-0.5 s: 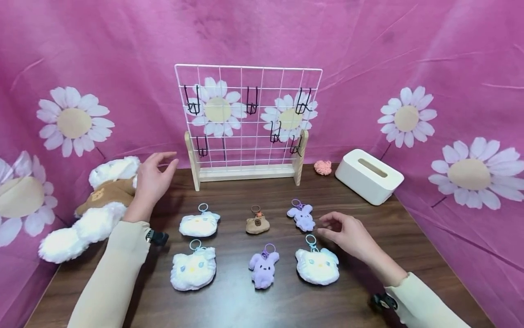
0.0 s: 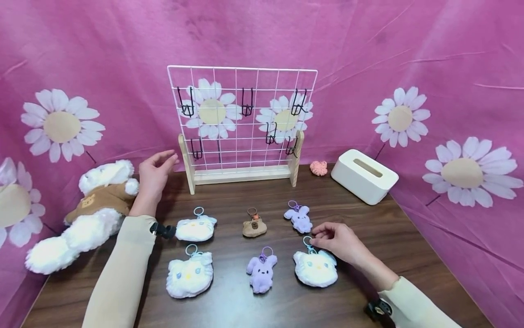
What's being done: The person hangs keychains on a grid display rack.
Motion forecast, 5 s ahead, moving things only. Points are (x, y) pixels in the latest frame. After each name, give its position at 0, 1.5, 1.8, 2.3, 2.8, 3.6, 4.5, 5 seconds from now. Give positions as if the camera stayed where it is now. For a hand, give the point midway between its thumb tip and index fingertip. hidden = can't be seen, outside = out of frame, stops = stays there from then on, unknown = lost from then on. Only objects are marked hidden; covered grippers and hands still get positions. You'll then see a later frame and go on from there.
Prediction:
white cat plush keychain: (316, 269) (315, 269) (315, 269) (316, 269) (316, 269) (317, 253) (316, 233) (313, 214)
right hand: (318, 240) (316, 245) (321, 242) (321, 245) (323, 243) (327, 228) (330, 212) (328, 193)

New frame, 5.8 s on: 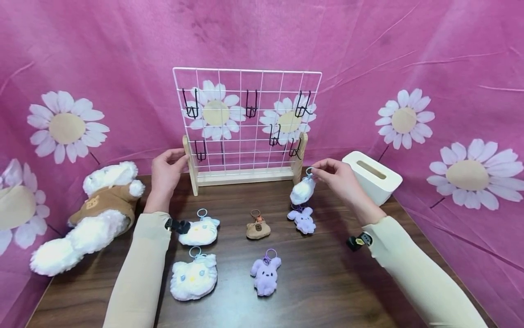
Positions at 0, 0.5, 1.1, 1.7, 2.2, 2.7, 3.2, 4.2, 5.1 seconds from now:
white cat plush keychain: (302, 190) (296, 184) (296, 180) stops
right hand: (318, 169) (310, 162) (308, 159) (307, 158) (305, 155) (305, 154) (308, 156) (304, 187) (283, 240)

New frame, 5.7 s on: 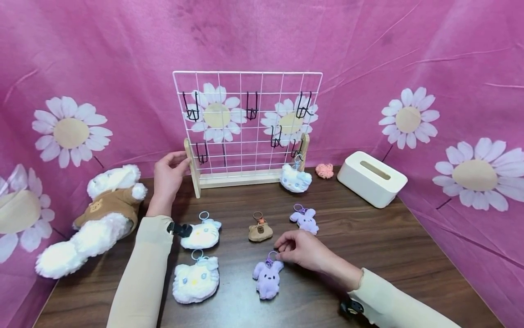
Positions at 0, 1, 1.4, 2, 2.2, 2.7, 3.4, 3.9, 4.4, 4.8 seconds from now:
purple bunny plush keychain: (268, 279) (268, 280) (268, 280) (268, 280) (267, 280) (270, 273) (274, 262) (275, 257) (273, 249) (273, 242)
right hand: (281, 257) (279, 261) (280, 260) (277, 261) (278, 258) (281, 250) (284, 243) (284, 240) (282, 236) (282, 228)

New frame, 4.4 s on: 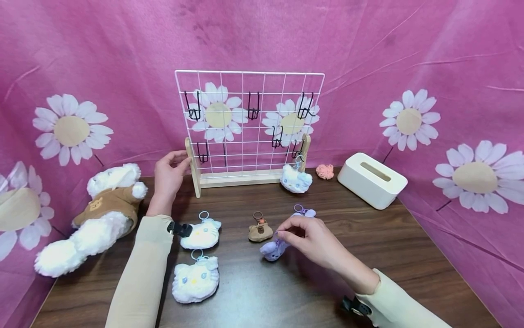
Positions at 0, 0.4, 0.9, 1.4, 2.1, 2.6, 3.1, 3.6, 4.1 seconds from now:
purple bunny plush keychain: (273, 250) (274, 242) (276, 224) (279, 209) (280, 180) (278, 167) (277, 164) (275, 161) (274, 159)
right hand: (283, 237) (283, 229) (287, 209) (290, 191) (293, 158) (291, 146) (289, 145) (287, 142) (286, 141)

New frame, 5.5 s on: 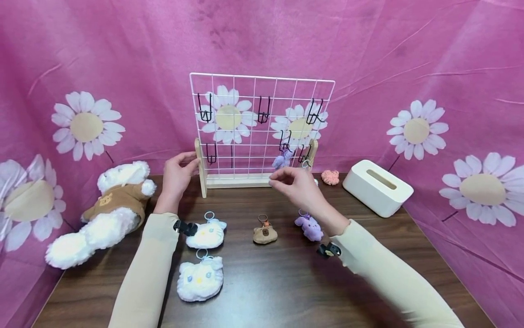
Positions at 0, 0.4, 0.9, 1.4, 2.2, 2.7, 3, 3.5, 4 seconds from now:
white cat plush keychain: (200, 279) (200, 279) (200, 279) (200, 281) (198, 305) stops
right hand: (274, 182) (249, 210) (221, 241) (207, 266) (205, 293) (199, 278) (197, 280) (201, 282) (202, 280)

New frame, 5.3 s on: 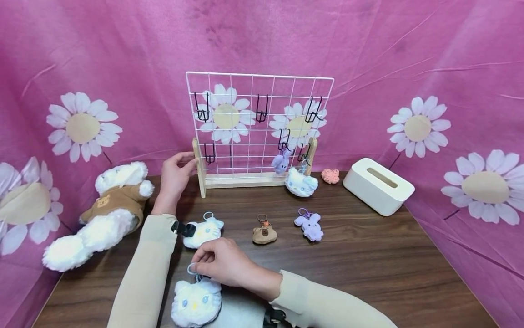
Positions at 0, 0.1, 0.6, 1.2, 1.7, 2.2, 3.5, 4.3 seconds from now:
white cat plush keychain: (196, 302) (196, 302) (197, 285) (201, 261) (207, 238) (217, 214) (212, 195) (210, 186)
right hand: (193, 271) (193, 271) (194, 264) (199, 246) (208, 217) (217, 194) (214, 172) (212, 164)

